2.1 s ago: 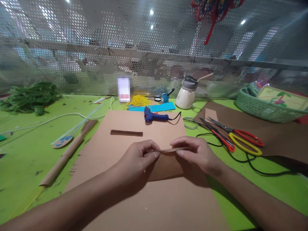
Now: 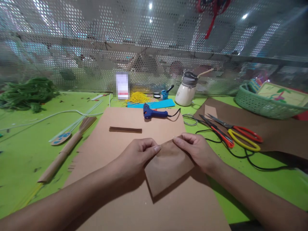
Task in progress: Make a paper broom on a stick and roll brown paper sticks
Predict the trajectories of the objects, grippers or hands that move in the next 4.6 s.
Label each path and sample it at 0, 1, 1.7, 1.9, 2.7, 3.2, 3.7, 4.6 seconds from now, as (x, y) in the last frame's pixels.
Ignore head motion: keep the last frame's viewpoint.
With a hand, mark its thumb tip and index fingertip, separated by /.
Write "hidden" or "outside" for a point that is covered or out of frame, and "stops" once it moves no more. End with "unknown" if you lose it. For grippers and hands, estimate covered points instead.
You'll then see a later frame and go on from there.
small brown paper rectangle: (168, 165) (164, 138) (160, 136) (168, 137) (175, 159) (170, 162) (174, 165) (176, 175)
left hand: (165, 146)/(157, 156) (160, 139)/(160, 148) (154, 135)/(159, 134) (157, 137)/(166, 141) (162, 152)/(158, 156) (164, 148)/(163, 143) (162, 149)/(163, 146) (172, 150)/(169, 157)
right hand: (173, 139)/(179, 150) (168, 170)/(158, 157) (182, 129)/(176, 140) (172, 138)/(172, 147) (174, 147)/(177, 148) (171, 147)/(168, 144) (177, 147)/(174, 144) (181, 154)/(179, 156)

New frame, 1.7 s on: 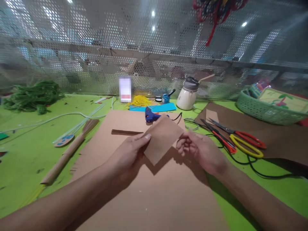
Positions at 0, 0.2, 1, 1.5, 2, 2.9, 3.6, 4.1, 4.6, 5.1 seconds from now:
small brown paper rectangle: (162, 139) (170, 141) (176, 164) (172, 167) (176, 170) (178, 179) (176, 182) (176, 183) (175, 179) (171, 173)
left hand: (156, 138)/(161, 137) (159, 140)/(168, 144) (164, 156)/(160, 159) (166, 151)/(165, 147) (164, 153)/(165, 149) (174, 154)/(171, 161) (176, 160)/(172, 171) (176, 162)/(173, 171) (173, 161)/(170, 169) (166, 163)/(167, 179)
right hand: (184, 133)/(178, 144) (174, 142)/(174, 151) (175, 152)/(179, 152) (173, 151)/(170, 148) (179, 152)/(176, 148) (183, 158)/(181, 160) (183, 161)/(178, 167) (183, 163)/(178, 169) (180, 160)/(173, 157) (174, 159)/(175, 166)

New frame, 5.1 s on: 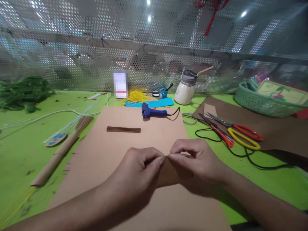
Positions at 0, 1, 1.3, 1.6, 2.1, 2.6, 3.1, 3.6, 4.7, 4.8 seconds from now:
small brown paper rectangle: (168, 170) (169, 165) (168, 165) (167, 164) (167, 168) (167, 171) (170, 170) (175, 177) (174, 172) (174, 172)
left hand: (163, 160)/(164, 176) (160, 156)/(162, 170) (161, 155)/(163, 166) (160, 155)/(160, 171) (164, 157)/(166, 169) (166, 155)/(166, 164) (165, 154)/(163, 165) (169, 158)/(166, 170) stops
right hand: (171, 156)/(173, 162) (172, 148)/(176, 157) (173, 148)/(176, 154) (171, 149)/(170, 152) (171, 156)/(172, 162) (170, 156)/(170, 156) (176, 152)/(174, 149) (184, 154)/(183, 151) (180, 148)/(183, 145) (181, 148)/(183, 144)

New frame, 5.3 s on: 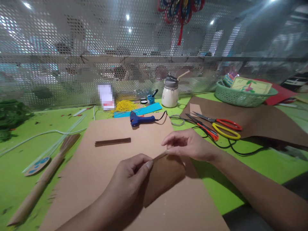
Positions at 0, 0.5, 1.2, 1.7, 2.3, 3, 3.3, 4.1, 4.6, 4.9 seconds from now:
small brown paper rectangle: (163, 176) (163, 179) (161, 178) (167, 168) (169, 170) (160, 195) (164, 179) (153, 153) (155, 161) (155, 160)
left hand: (156, 162)/(156, 175) (156, 164)/(158, 176) (157, 163)/(158, 172) (157, 164)/(161, 164) (154, 159)/(154, 172) (158, 168)/(154, 176) (151, 166)/(143, 173) (136, 157)/(138, 164) (148, 174)/(147, 180) (146, 175)/(148, 179)
right hand: (165, 153)/(162, 149) (162, 157)/(168, 159) (159, 159)/(160, 163) (165, 151)/(168, 156) (165, 151)/(171, 155) (157, 165)/(162, 171) (162, 155)/(168, 160) (170, 151)/(168, 158) (166, 170)/(169, 175) (166, 171)/(166, 176)

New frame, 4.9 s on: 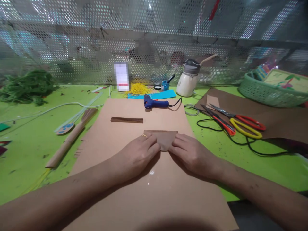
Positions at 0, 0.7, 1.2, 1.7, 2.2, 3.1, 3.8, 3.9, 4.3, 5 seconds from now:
small brown paper rectangle: (163, 141) (164, 140) (164, 140) (163, 141) (161, 140) (161, 141) (159, 141) (161, 141) (166, 141) (161, 153)
left hand: (154, 152)/(155, 156) (157, 145)/(156, 151) (153, 144)/(153, 148) (150, 145)/(149, 151) (155, 150)/(161, 151) (146, 152)/(153, 152) (147, 154)/(146, 161) (153, 154)/(150, 158) (154, 144)/(153, 150) (154, 144)/(156, 146)
right hand: (173, 151)/(172, 156) (172, 146)/(172, 150) (175, 144)/(175, 148) (173, 147)/(166, 149) (174, 147)/(165, 151) (184, 151)/(176, 152) (177, 150)/(177, 155) (175, 152)/(174, 155) (177, 145)/(175, 149) (172, 144)/(168, 147)

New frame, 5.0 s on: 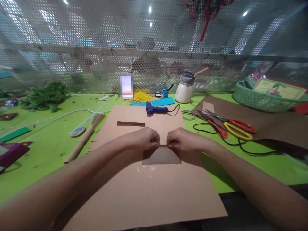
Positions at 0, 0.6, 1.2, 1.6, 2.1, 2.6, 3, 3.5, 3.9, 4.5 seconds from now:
left hand: (155, 145)/(157, 147) (152, 145)/(155, 150) (145, 147)/(148, 152) (140, 146)/(144, 152) (143, 146)/(142, 153) (142, 144)/(144, 145) (162, 140)/(151, 149) (161, 145)/(155, 152) (163, 148)/(162, 155) (163, 151)/(161, 160)
right hand: (172, 145)/(168, 149) (166, 146)/(168, 150) (172, 148)/(172, 151) (172, 148)/(172, 151) (173, 148)/(172, 152) (174, 149)/(174, 154) (173, 148)/(169, 149) (173, 144)/(165, 139) (169, 148)/(169, 153) (169, 149)/(167, 153)

